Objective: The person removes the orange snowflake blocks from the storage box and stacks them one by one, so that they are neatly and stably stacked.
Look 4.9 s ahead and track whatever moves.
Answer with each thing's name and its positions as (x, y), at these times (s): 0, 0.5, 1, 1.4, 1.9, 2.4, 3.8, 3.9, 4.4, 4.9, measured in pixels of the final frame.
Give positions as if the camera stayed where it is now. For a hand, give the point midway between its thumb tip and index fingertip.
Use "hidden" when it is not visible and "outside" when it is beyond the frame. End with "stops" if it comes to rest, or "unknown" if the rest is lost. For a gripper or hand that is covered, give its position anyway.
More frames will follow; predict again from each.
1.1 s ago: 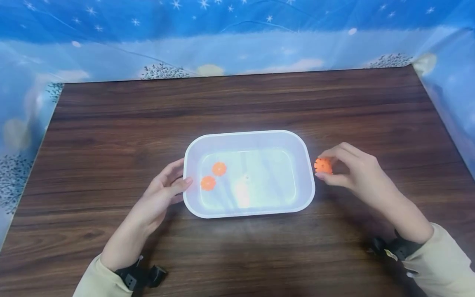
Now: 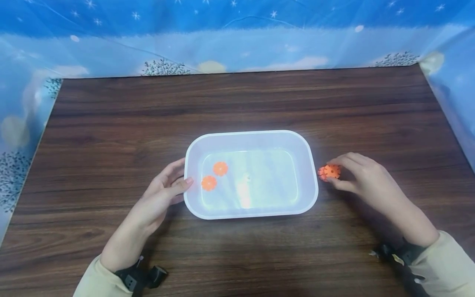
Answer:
right hand: (319, 173) (317, 174) (316, 174) (316, 174) (319, 170) (315, 165) (218, 148) (210, 151) (198, 172) (204, 175)

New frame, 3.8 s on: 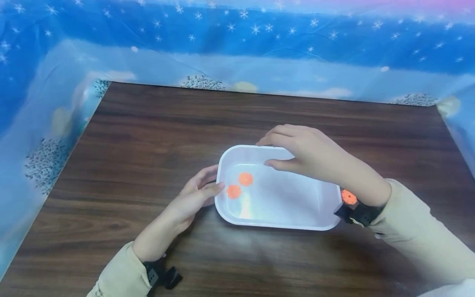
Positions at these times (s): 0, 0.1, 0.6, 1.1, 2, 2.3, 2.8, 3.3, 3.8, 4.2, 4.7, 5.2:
orange snowflake block: (246, 179) (246, 179) (246, 179) (246, 179) (246, 180) (245, 180) (248, 180) (265, 175) (308, 165) (337, 167) (354, 177) (356, 186)
right hand: (258, 157) (250, 160) (231, 178) (233, 183) (237, 183) (237, 184) (241, 182) (259, 180) (299, 172) (327, 172) (343, 180) (345, 187)

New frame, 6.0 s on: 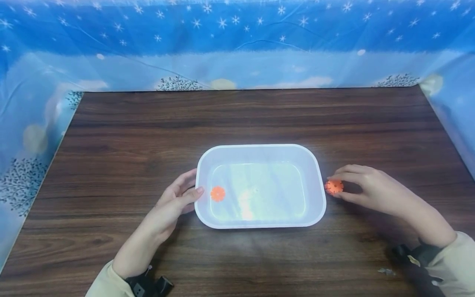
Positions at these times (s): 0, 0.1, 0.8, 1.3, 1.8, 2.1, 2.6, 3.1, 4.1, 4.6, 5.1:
right hand: (325, 188) (324, 188) (324, 187) (328, 175) (309, 159) (292, 154) (261, 149) (227, 152) (209, 187) (212, 195) (214, 194)

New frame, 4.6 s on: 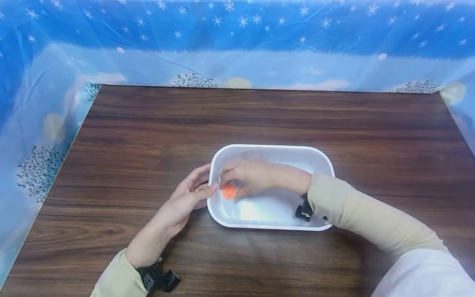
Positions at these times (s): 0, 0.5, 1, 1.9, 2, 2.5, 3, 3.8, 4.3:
orange snowflake block: (229, 191) (230, 191) (230, 192) (233, 191) (233, 191) (234, 192) (238, 184) (263, 166) (289, 167)
right hand: (225, 193) (226, 193) (227, 193) (228, 193) (227, 193) (228, 194) (233, 187) (257, 170) (283, 170)

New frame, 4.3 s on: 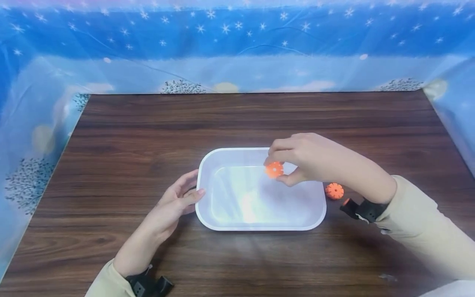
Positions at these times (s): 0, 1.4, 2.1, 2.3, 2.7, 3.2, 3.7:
orange snowflake block: (274, 169) (338, 177) (339, 188) stops
right hand: (267, 172) (329, 180) (331, 188) (330, 189) stops

